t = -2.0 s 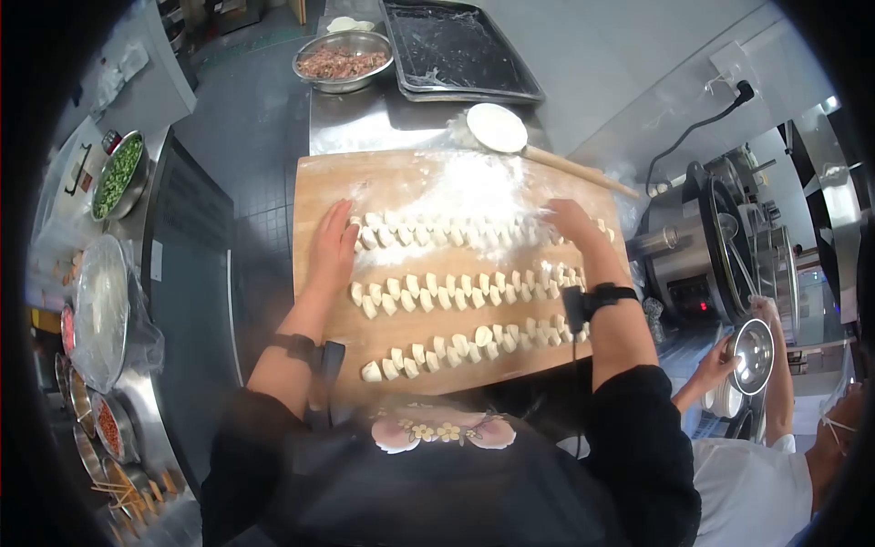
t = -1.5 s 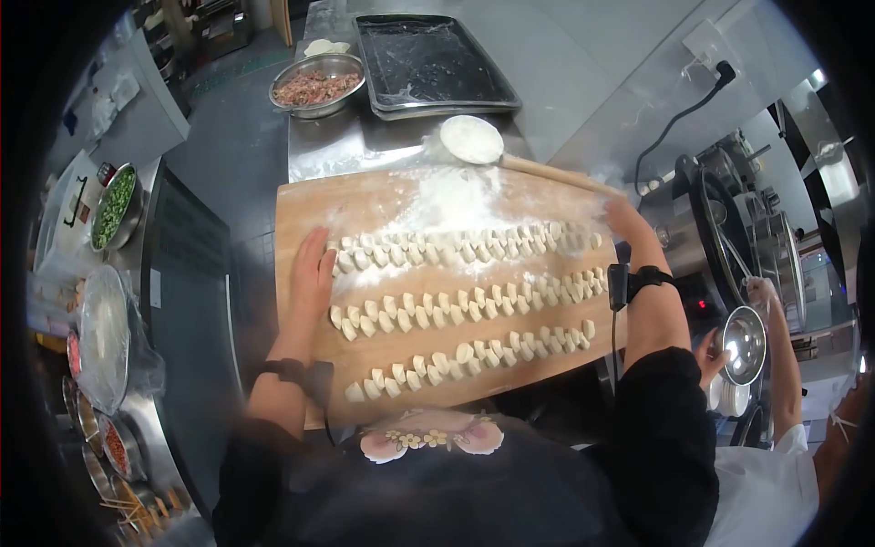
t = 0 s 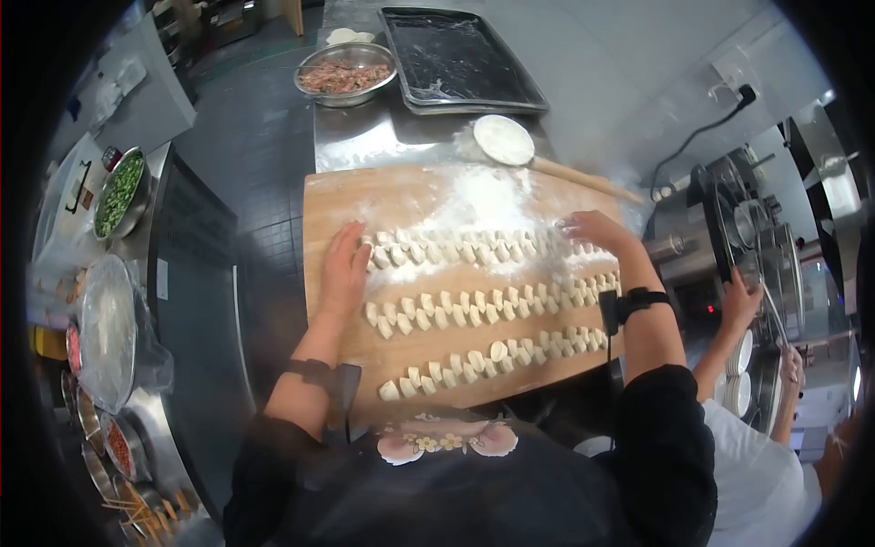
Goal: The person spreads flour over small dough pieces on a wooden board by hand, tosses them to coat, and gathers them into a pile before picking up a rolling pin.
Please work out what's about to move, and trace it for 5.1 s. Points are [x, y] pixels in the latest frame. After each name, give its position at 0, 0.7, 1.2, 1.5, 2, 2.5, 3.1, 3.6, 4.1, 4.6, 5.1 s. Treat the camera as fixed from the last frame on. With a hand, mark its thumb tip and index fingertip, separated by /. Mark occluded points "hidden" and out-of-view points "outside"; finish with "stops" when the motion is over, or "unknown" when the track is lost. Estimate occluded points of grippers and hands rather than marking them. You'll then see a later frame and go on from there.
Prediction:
right hand: [573, 238]/[566, 232] [508, 218]/[486, 178] [471, 208]/[459, 191] [481, 204]/[476, 195] [437, 291]/[433, 282] [541, 287]/[543, 280] [557, 288]/[554, 285] [529, 221]/[526, 198] [515, 219]/[495, 178] [482, 231]/[448, 197] [468, 206]/[460, 195]

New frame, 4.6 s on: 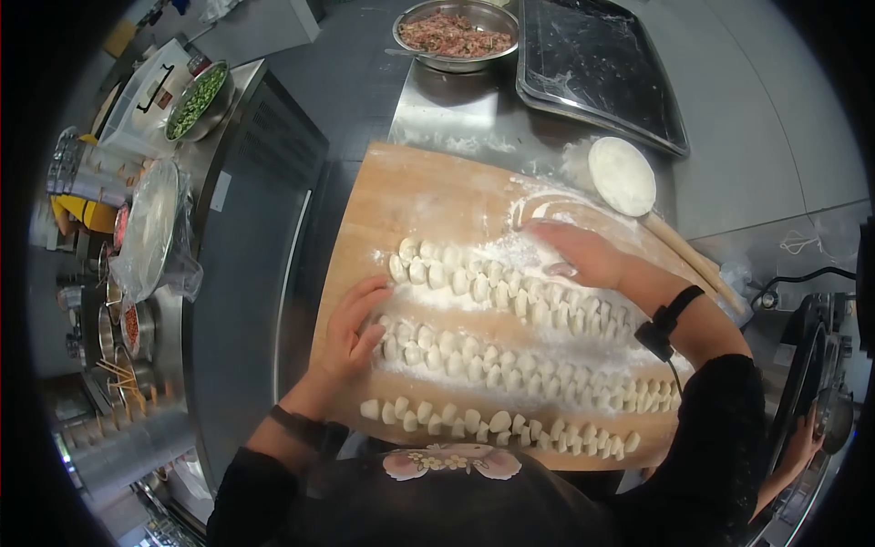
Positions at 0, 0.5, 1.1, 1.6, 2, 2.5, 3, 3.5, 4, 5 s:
right hand: [551, 283]/[527, 226] [549, 243]/[544, 227] [660, 341]/[654, 347] [697, 401]/[696, 391] [713, 385]/[713, 384] [657, 401]/[654, 399] [657, 385]/[657, 377] [621, 288]/[613, 240] [556, 276]/[533, 222] [508, 275]/[524, 276]

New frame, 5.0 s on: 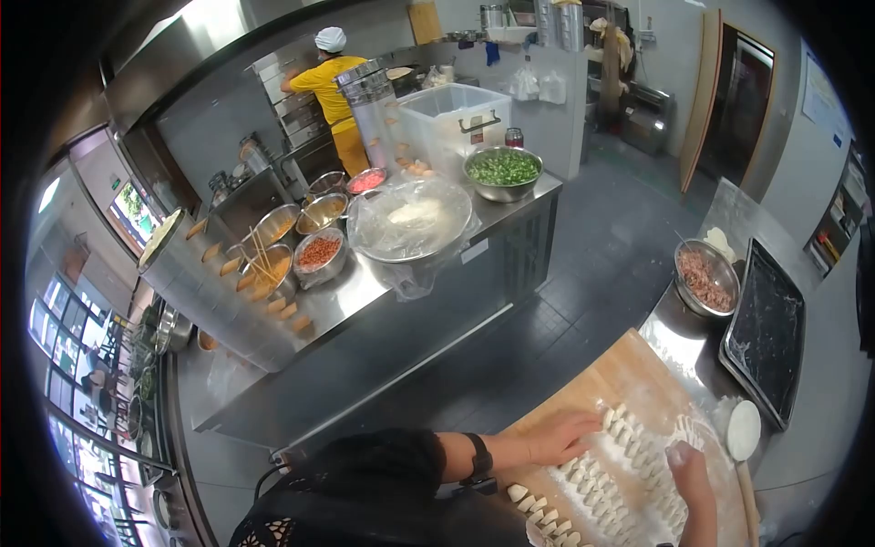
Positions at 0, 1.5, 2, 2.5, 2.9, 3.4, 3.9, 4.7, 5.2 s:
left hand: [586, 446]/[598, 427] [587, 439]/[599, 428] [589, 438]/[603, 426] [585, 441]/[600, 427] [589, 440]/[603, 425] [590, 442]/[603, 427] [590, 441]/[602, 426] [585, 435]/[598, 424] [532, 489]/[553, 478]
right hand: [669, 455]/[675, 460] [688, 487]/[684, 485] [710, 533]/[706, 526] [707, 498]/[723, 466] [699, 493]/[714, 458] [661, 452]/[668, 415] [664, 440]/[672, 416] [637, 498]/[637, 498] [573, 525]/[577, 510]

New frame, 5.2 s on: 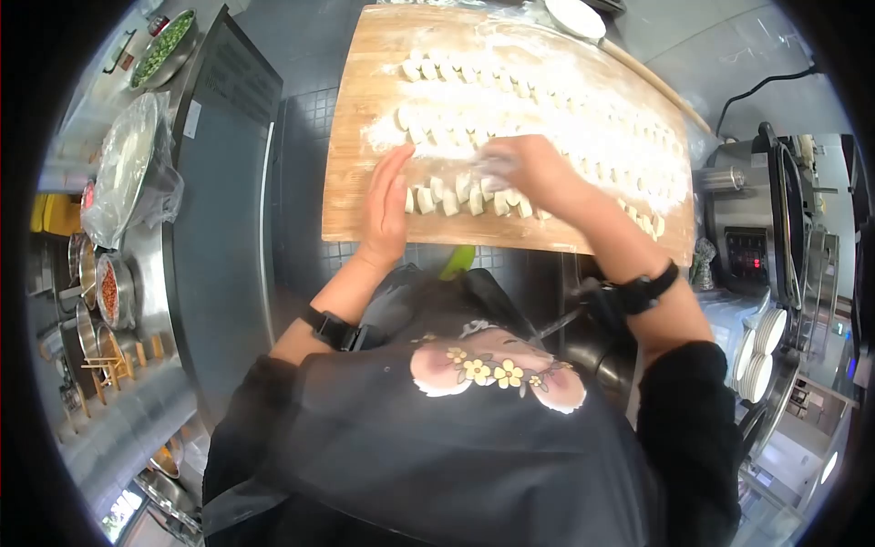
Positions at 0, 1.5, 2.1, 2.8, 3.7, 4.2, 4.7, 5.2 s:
left hand: [402, 180]/[411, 152] [438, 175]/[402, 150] [430, 177]/[404, 151] [392, 186]/[395, 158] [536, 238]/[548, 193] [544, 229]/[553, 192] stops
right hand: [490, 174]/[475, 159] [560, 32]/[564, 20] [583, 13]/[578, 17] [526, 161]/[531, 147] [599, 185]/[603, 170] [664, 209]/[673, 199] [640, 216]/[642, 203] [640, 203]/[644, 194]

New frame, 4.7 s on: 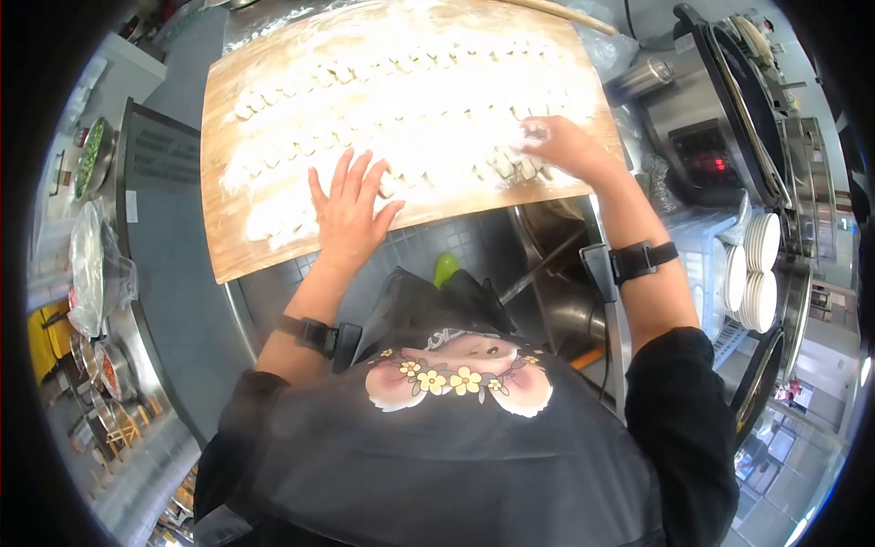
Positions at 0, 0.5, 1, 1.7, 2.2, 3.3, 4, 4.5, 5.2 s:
small white dough pieces: [417, 126] [417, 126] [417, 126] [357, 142] [362, 125] [369, 114] [352, 126] [358, 119] [365, 112]
left hand: [398, 202]/[384, 163] [394, 198]/[379, 160] [302, 232]/[290, 204] [317, 186]/[295, 156] [314, 125]/[294, 106] [301, 191]/[296, 147] [301, 163]/[289, 119] [321, 136]/[312, 110] [285, 122]/[285, 104]
right hand: [517, 148]/[523, 132] [522, 133]/[529, 121] [461, 106]/[461, 100] [368, 199]/[351, 162] [353, 126]/[349, 88] [395, 196]/[368, 151] [338, 142]/[336, 98] [339, 129]/[324, 92] [310, 185]/[292, 138]

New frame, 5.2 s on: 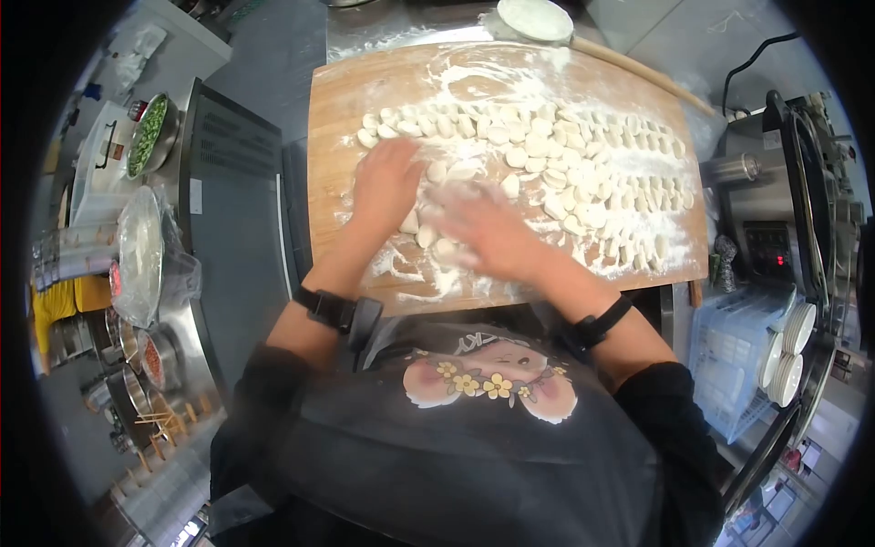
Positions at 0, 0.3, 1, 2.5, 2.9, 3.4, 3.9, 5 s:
small white dough pieces: [499, 171] [486, 172] [490, 169] [484, 179] [496, 175] [504, 179] [508, 176] [486, 169]
left hand: [422, 168]/[421, 147] [431, 268]/[430, 225] [451, 190]/[452, 170] [427, 228]/[445, 191] [474, 176]/[479, 137] [448, 188]/[450, 157] [479, 163]/[477, 139] [414, 165]/[427, 143]
right hand: [453, 248]/[438, 195] [488, 241]/[486, 189] [485, 205]/[485, 181] [520, 199]/[499, 168] [501, 213]/[492, 170] [531, 194]/[526, 172] [508, 176]/[514, 153] [493, 203]/[481, 182]

